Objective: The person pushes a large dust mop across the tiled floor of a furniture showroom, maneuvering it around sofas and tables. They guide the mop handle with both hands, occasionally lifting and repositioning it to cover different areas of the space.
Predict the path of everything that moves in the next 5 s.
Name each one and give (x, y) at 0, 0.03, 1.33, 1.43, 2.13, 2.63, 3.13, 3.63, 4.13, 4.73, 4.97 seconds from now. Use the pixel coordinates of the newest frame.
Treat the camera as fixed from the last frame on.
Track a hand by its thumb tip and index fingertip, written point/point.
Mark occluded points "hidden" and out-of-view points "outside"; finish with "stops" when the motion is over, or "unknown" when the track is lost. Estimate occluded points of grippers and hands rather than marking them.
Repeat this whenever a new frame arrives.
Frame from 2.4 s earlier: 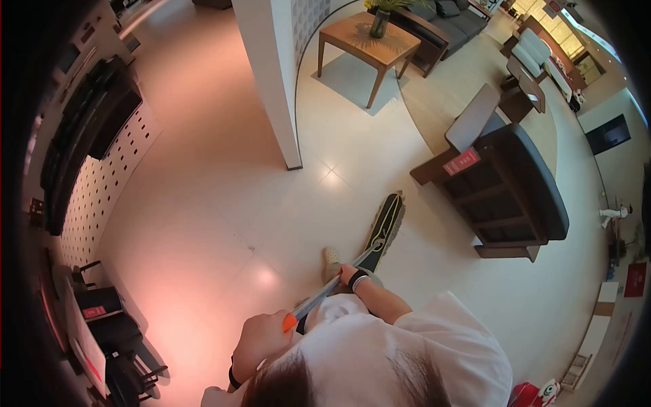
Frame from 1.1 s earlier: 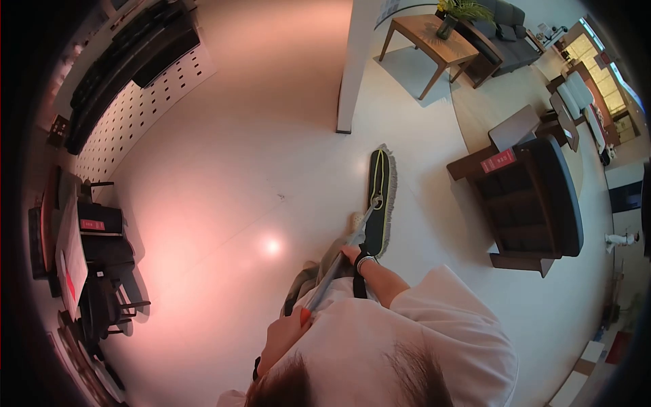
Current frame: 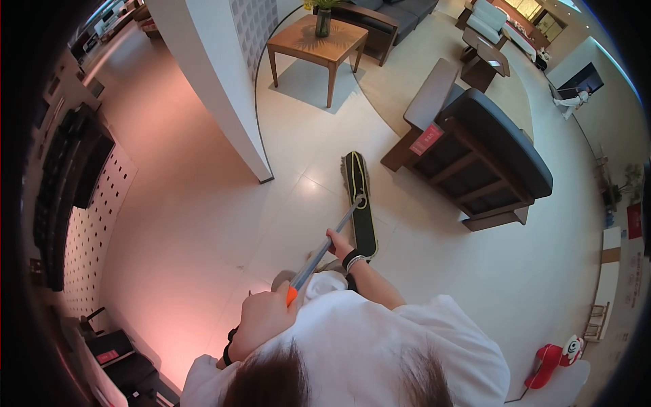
large dust mop: (360, 200) (361, 196) (352, 85) (350, 86) (363, 162) (351, 229) (296, 283) (273, 319) (244, 369) (192, 358) (184, 355)
left hand: (293, 303)/(284, 292) (295, 298)/(285, 286) (350, 112)/(346, 108) (346, 111)/(341, 107) (380, 221)/(377, 225) (362, 290)/(359, 289) (285, 357)/(286, 357) (261, 384)/(261, 381) outside (165, 398)/(167, 397) (158, 387)/(158, 386)
right hand: (327, 232)/(329, 237) (329, 228)/(330, 233) (356, 118)/(357, 121) (354, 120)/(355, 123) (363, 182)/(364, 183) (341, 228)/(343, 229) (293, 275)/(295, 277) (282, 298)/(284, 300) (240, 346)/(242, 348) (205, 341)/(207, 342) (196, 339)/(197, 340)

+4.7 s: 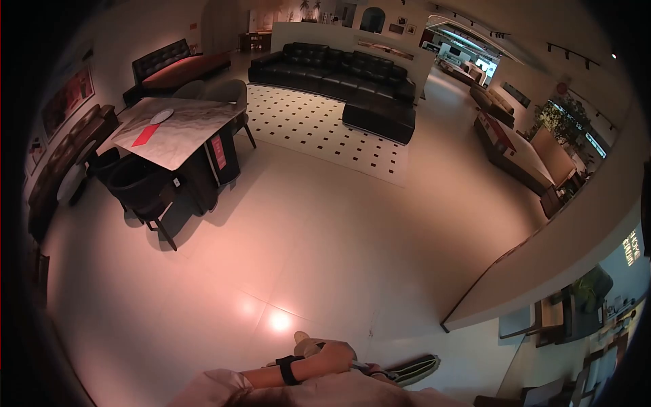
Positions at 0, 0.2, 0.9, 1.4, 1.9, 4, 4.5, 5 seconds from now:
large dust mop: (396, 374) (391, 364) (366, 348) (324, 328) (302, 323) (339, 169) (366, 137) (364, 151)
left hand: (349, 364)/(342, 363) (352, 348)/(349, 345) (316, 337)/(314, 335) (252, 358)/(248, 359) (227, 380)/(221, 376) (330, 170)/(330, 172) (361, 136)/(358, 137) (340, 131)/(339, 134)
right hand: (363, 357)/(363, 360) (360, 346)/(360, 349) (344, 341)/(346, 342) (312, 350)/(309, 350) (288, 351)/(287, 354) unknown

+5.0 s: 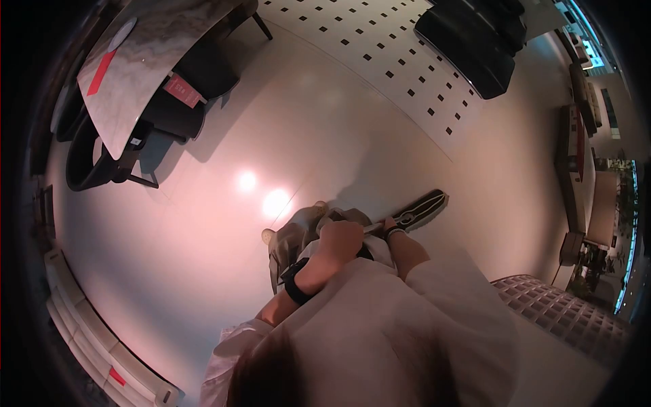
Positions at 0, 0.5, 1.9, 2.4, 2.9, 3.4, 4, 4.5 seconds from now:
large dust mop: (404, 219) (350, 162) (191, 138) (190, 118) (169, 252) (188, 287) (210, 239) (241, 225)
left hand: (357, 236)/(353, 237) (260, 254)/(263, 266) (164, 233)/(174, 242) (195, 216)/(200, 218) (198, 340)/(208, 343) (191, 390)/(196, 392) (194, 347)/(197, 349) (232, 304)/(236, 306)
right hand: (379, 219)/(376, 221) (315, 205)/(316, 206) (229, 154)/(233, 155) (227, 166)/(226, 169) (260, 250)/(261, 253) (218, 301)/(219, 303) (244, 239)/(245, 241) (271, 278)/(270, 278)

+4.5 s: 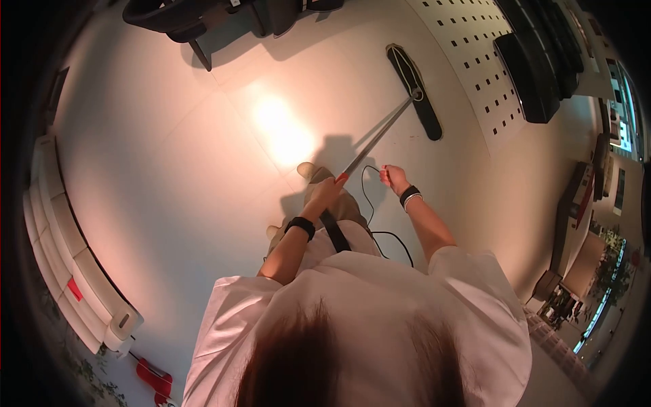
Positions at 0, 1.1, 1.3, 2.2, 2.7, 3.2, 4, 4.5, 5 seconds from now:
large dust mop: (416, 95) (295, 210) (321, 206) (386, 244) (260, 289) (263, 254) (372, 309) (382, 347) (386, 338)
left hand: (345, 179)/(336, 188) (197, 349)/(202, 348) (201, 338)/(205, 339) (302, 268)/(293, 267) (169, 324)/(165, 322) (174, 353)/(169, 354) (215, 344)/(212, 343) (301, 363)/(303, 361) (409, 345)/(410, 343)
right hand: (386, 169)/(383, 169) (242, 267)/(243, 269) (256, 263)/(257, 267) (333, 306)/(331, 305) (256, 290)/(254, 290) (211, 289)/(212, 294) (287, 303)/(287, 308) (350, 303)/(349, 309) (366, 310)/(364, 314)

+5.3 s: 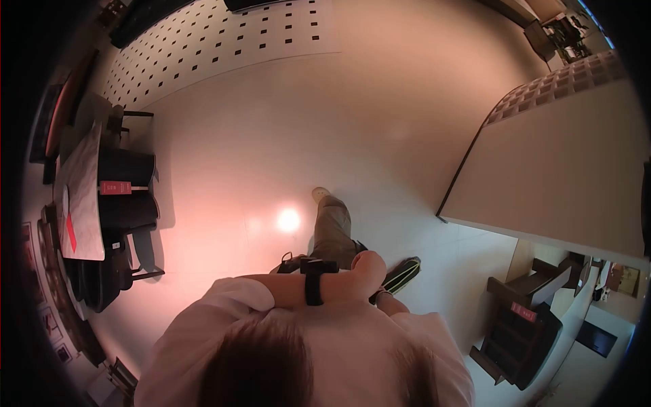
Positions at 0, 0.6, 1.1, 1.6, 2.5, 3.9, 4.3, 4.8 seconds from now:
large dust mop: (393, 283) (381, 168) (316, 121) (241, 115) (236, 323) (192, 186) (196, 210) (240, 345)
left hand: (362, 283)/(362, 279) (325, 156)/(324, 156) (245, 147)/(245, 140) (214, 203)/(212, 201) outside (231, 219)/(231, 218) (248, 253)/(247, 252) (301, 391)/(299, 390)
right hand: (370, 275)/(373, 279) (363, 196)/(363, 188) (332, 163)/(327, 157) (280, 153)/(275, 149) (289, 342)/(289, 342) (217, 178)/(225, 172) (230, 210)/(236, 207) (274, 337)/(276, 336)

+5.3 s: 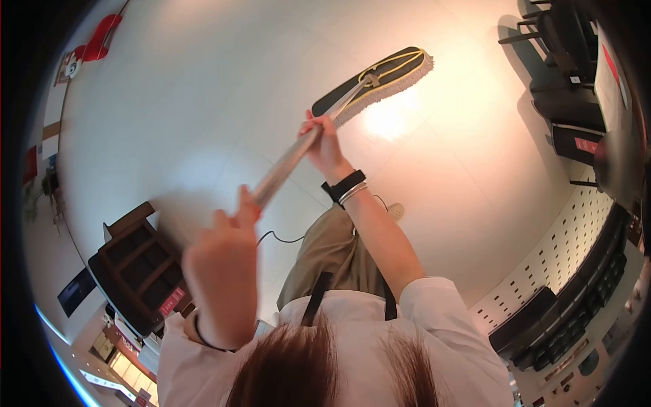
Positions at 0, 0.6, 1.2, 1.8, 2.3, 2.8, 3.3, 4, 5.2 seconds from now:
large dust mop: (369, 80) (383, 114) (387, 165) (326, 150) (275, 129) (236, 78) (224, 68) (196, 35) outside
left hand: (239, 229)/(245, 193) (378, 301)/(375, 290) (329, 296)/(328, 291) (224, 277)/(228, 277) (209, 256)/(213, 258) (113, 165)/(114, 165) unknown
right hand: (320, 117)/(312, 114) (371, 186)/(374, 189) (432, 252)/(434, 255) (339, 228)/(342, 230) (277, 183)/(277, 188) (220, 111)/(219, 109) (212, 112)/(210, 112) (174, 68)/(175, 69) outside

